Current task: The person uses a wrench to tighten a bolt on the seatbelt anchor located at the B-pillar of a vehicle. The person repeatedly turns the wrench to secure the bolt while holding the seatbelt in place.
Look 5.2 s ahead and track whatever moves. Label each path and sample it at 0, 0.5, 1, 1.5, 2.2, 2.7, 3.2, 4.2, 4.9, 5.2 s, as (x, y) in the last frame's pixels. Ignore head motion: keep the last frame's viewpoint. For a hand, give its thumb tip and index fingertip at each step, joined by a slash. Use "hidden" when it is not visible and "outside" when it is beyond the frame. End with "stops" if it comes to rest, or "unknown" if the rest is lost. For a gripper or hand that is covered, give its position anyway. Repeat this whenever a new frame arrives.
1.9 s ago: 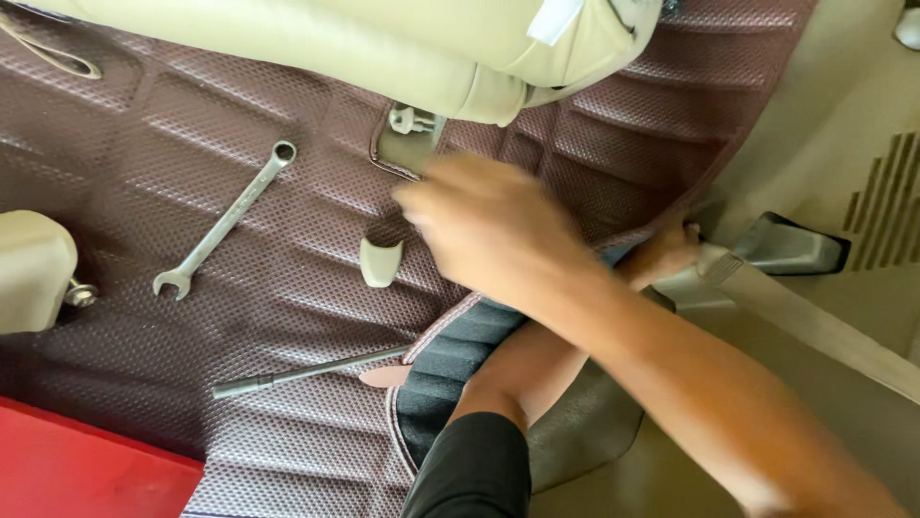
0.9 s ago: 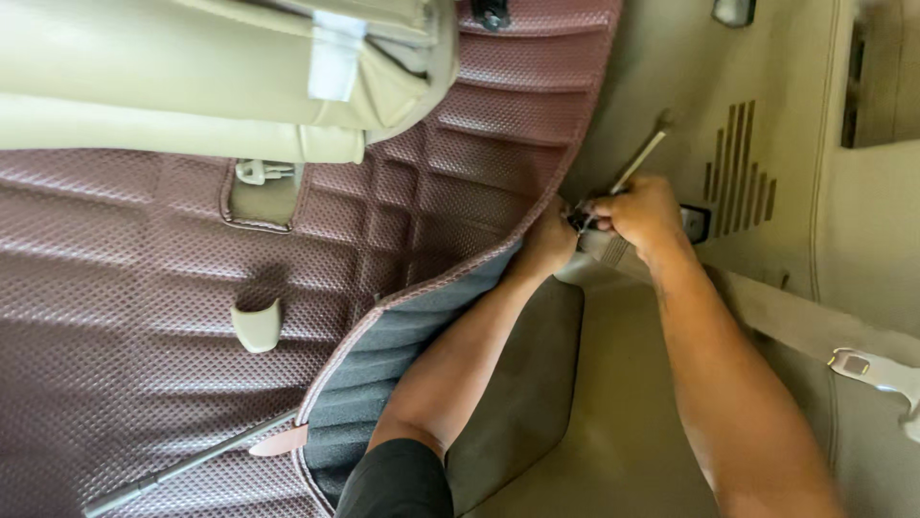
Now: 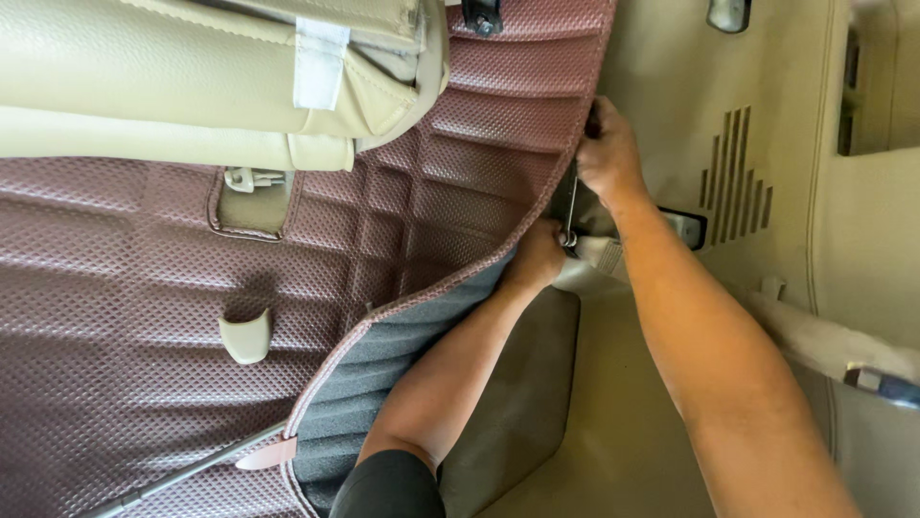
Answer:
silver combination wrench: (578, 180) (628, 255) (564, 302) (636, 274) (615, 282) (569, 284) (650, 242) (624, 274) (628, 265) (604, 281)
beige seatbelt: (798, 334) (767, 353) (720, 294) (693, 266) (676, 307) (694, 319) (699, 258) (686, 308) (660, 305) (660, 321)
metal anchor bolt: (568, 239) (571, 237) (576, 239) (546, 240) (562, 225) (572, 230) (566, 226) (569, 230) (553, 229) (554, 232)
left hand: (561, 234)/(566, 238) (565, 238)/(576, 236) (570, 242)/(579, 229) (542, 230)/(546, 239) (559, 223)/(563, 229) (570, 231)/(572, 231) (560, 224)/(562, 228) (560, 214)/(561, 218) (551, 223)/(550, 237) (551, 227)/(550, 236)
right hand: (562, 121)/(567, 94) (646, 254)/(671, 248) (543, 334)/(556, 329) (646, 265)/(649, 274) (621, 302)/(618, 309) (553, 329)/(559, 330) (651, 236)/(655, 254) (645, 296)/(640, 294) (632, 285)/(627, 300) (603, 307)/(600, 320)

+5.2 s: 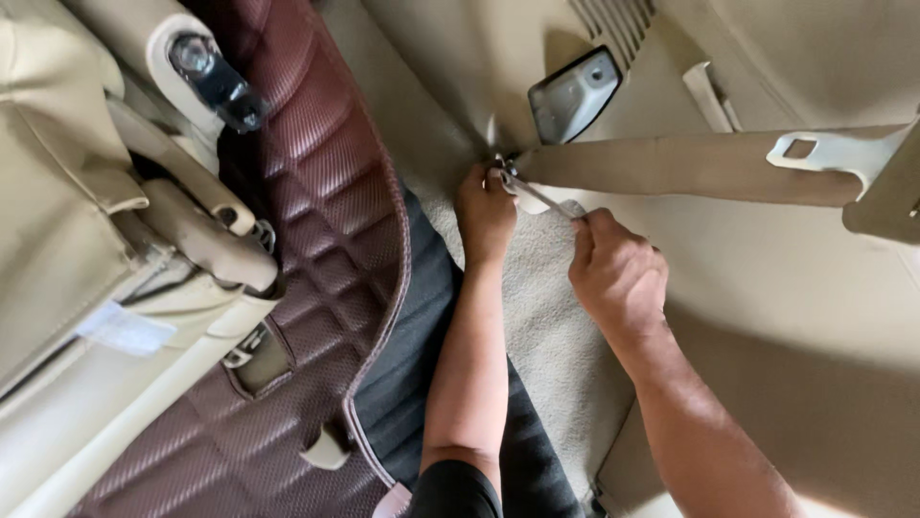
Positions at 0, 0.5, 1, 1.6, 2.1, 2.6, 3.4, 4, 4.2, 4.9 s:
silver combination wrench: (555, 206) (484, 119) (569, 275) (558, 273) (558, 278) stops
beige seatbelt: (690, 164) (680, 181) (669, 197) (577, 136) (566, 145) (585, 156) (551, 164) (569, 177) (558, 171) (540, 149)
metal anchor bolt: (505, 170) (504, 167) (503, 170) (485, 169) (491, 182) (496, 178) (488, 188) (482, 195) (475, 190) hidden
left hand: (495, 169)/(506, 175) (489, 160)/(500, 166) (499, 164)/(500, 172) (468, 159)/(489, 189) (494, 170)/(490, 173) (497, 170)/(498, 182) (461, 164)/(486, 192) (470, 175)/(488, 200) (461, 170)/(486, 197) (474, 162)/(485, 179)
right hand: (580, 225)/(591, 237) (460, 66)/(467, 57) (602, 293)/(606, 295) (571, 311)/(588, 312) (576, 314)/(589, 317) stops

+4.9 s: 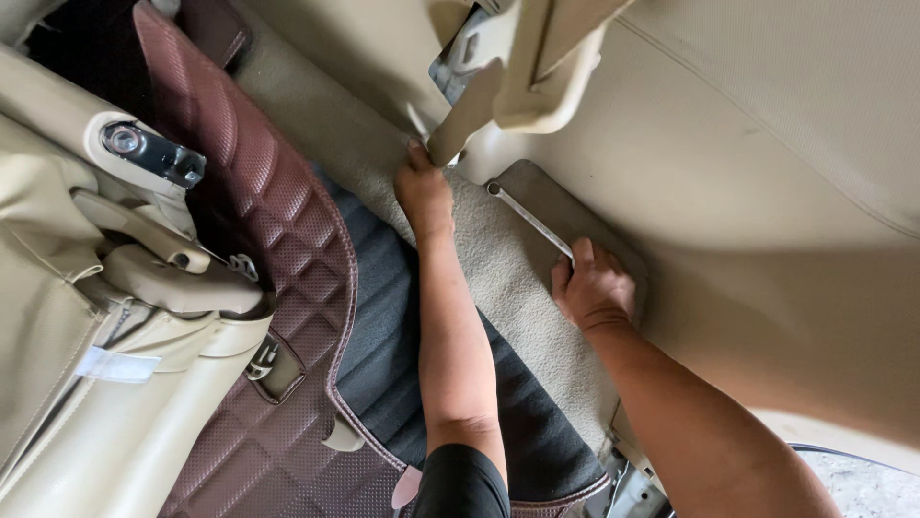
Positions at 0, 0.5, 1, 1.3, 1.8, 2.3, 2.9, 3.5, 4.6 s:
beige seatbelt: (474, 104) (463, 105) (480, 100) (485, 98) (494, 105) (490, 103) (482, 108) (496, 103) (493, 99)
left hand: (412, 138)/(438, 149) (411, 136)/(434, 144) (428, 139)/(436, 142) (434, 141)/(445, 149) (442, 160)/(443, 151) (445, 151)/(452, 154) (442, 146)/(448, 143) (442, 142)/(448, 145) (445, 150)/(445, 147)

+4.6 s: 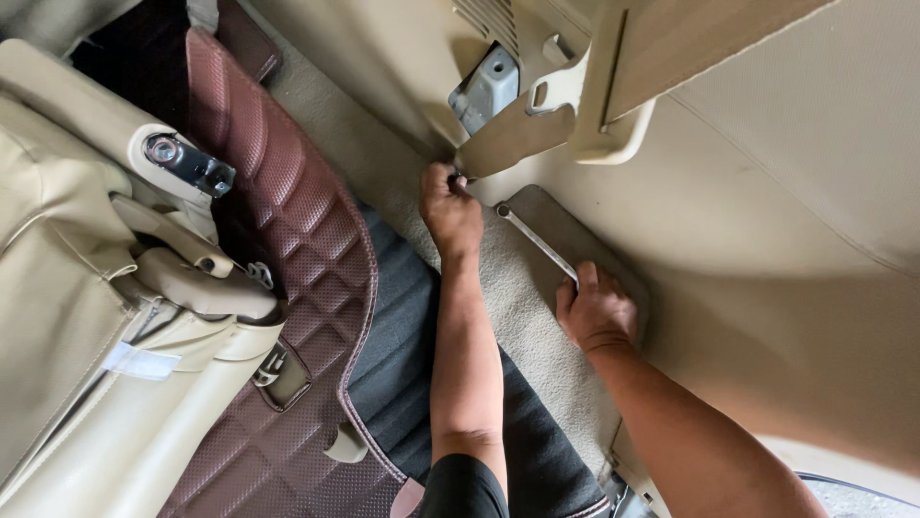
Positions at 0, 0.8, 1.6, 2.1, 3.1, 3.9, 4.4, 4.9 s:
silver combination wrench: (545, 248) (545, 250) (563, 223) (566, 216) (476, 153) (487, 144) (529, 166) (517, 154)
beige seatbelt: (517, 134) (518, 138) (544, 76) stops
metal anchor bolt: (456, 180) (452, 178) (484, 138) (481, 136) (515, 115) (491, 128) (484, 119) (486, 121)
left hand: (458, 175)/(459, 172) (456, 176)/(455, 168) (459, 159)/(463, 154) (470, 155)/(468, 146) (504, 120)/(513, 109) (474, 138)/(481, 134) (467, 134)/(462, 129) (468, 132)/(476, 121)
right hand: (566, 282)/(583, 283) (568, 282)/(584, 282) (577, 258)/(601, 255) (581, 250)/(606, 252) (494, 141)/(509, 129) (504, 135)/(528, 134) (550, 195)/(566, 194) (543, 166)/(561, 171)

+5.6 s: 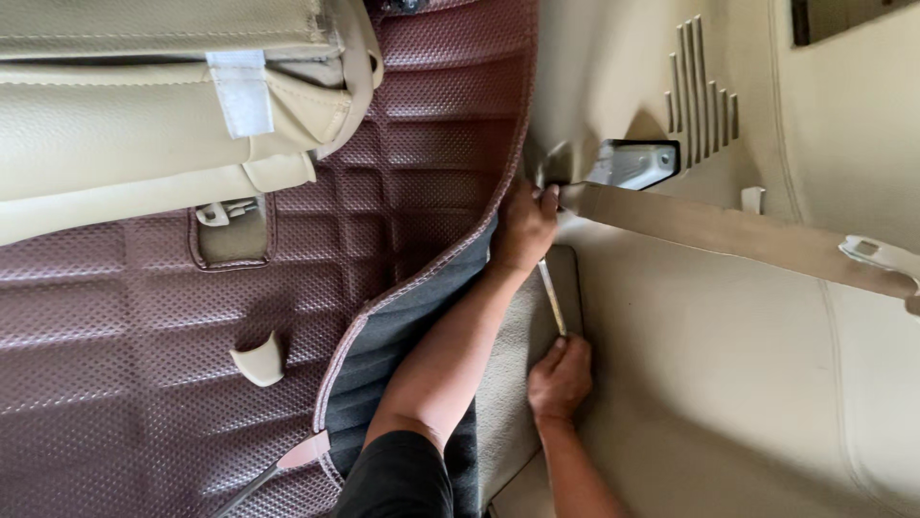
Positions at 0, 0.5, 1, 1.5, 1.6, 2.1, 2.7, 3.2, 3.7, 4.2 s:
silver combination wrench: (553, 299) (559, 291) (559, 292) (559, 291) (555, 294) (556, 288) (572, 267) (599, 198) (553, 244) (605, 223)
left hand: (557, 189)/(543, 193) (556, 192)/(548, 194) (552, 201)/(551, 196) (547, 203)/(559, 188) (551, 202)/(555, 189) (554, 193)/(546, 190) (543, 174)/(541, 181) (538, 175)/(544, 183) stops
right hand: (564, 327)/(568, 325) (565, 326)/(567, 329) (564, 329)/(567, 331) (564, 326)/(565, 332) (563, 325)/(567, 332) (562, 324)/(566, 331) (588, 291)/(587, 290) (626, 195)/(634, 208) (547, 280)/(565, 280) (631, 229)/(635, 216)

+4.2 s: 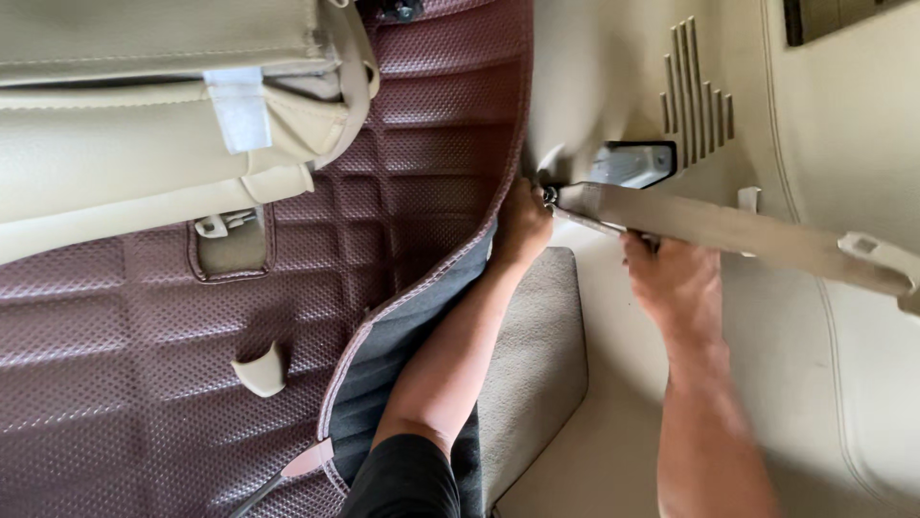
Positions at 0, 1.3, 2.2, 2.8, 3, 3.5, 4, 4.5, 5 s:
silver combination wrench: (604, 227) (594, 213) (599, 212) (603, 209) (579, 237) (605, 211) (553, 257) (586, 228) (611, 217)
right hand: (630, 233)/(634, 220) (622, 226)/(622, 223) (626, 218)/(627, 233) (632, 214)/(647, 219) (603, 271)/(600, 278) (645, 218)/(652, 224) (554, 293)/(554, 296) (618, 255)/(614, 271) (652, 242)/(650, 237)

